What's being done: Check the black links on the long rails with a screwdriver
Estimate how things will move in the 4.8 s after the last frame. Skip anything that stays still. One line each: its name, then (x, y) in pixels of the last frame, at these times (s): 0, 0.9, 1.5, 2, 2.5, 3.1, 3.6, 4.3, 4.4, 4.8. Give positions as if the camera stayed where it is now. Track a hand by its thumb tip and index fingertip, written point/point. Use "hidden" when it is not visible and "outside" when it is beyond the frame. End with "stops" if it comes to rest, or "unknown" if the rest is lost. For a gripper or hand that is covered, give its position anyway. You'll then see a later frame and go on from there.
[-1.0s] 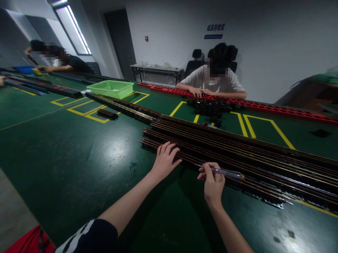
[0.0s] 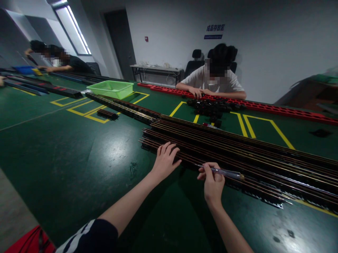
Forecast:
shorter rail of metal rods with black links: (205, 167) (196, 163) (190, 161) stops
left hand: (179, 159)/(179, 150) (172, 156)/(178, 149) (168, 156)/(177, 149) (172, 158)/(179, 150) (177, 159)/(179, 150) stops

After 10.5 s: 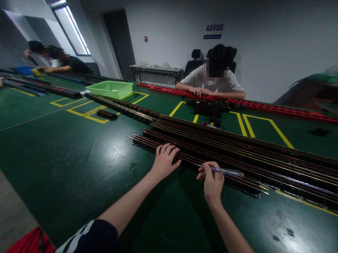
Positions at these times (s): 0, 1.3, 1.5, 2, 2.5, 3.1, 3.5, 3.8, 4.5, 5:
shorter rail of metal rods with black links: (190, 160) (181, 157) (179, 157) (178, 156) stops
left hand: (179, 159)/(179, 150) (172, 155)/(177, 149) (170, 156)/(177, 149) (170, 156)/(177, 149) (178, 160)/(180, 149) stops

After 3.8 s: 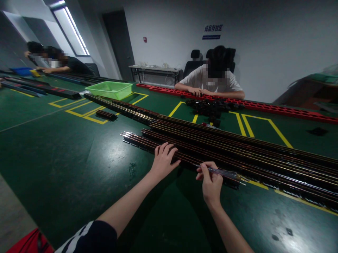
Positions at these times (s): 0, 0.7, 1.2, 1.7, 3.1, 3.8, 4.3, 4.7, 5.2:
shorter rail of metal rods with black links: (176, 155) (176, 155) (176, 155) (176, 155) (176, 155) (174, 155) (173, 155) (170, 153) (166, 152)

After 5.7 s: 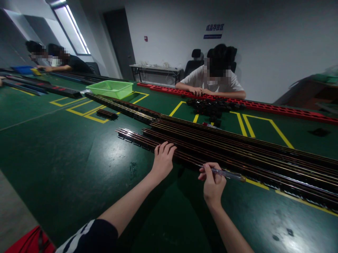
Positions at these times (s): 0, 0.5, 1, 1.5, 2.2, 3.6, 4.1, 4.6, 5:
left hand: (168, 155)/(176, 148) (174, 158)/(178, 149) (179, 160)/(178, 150) stops

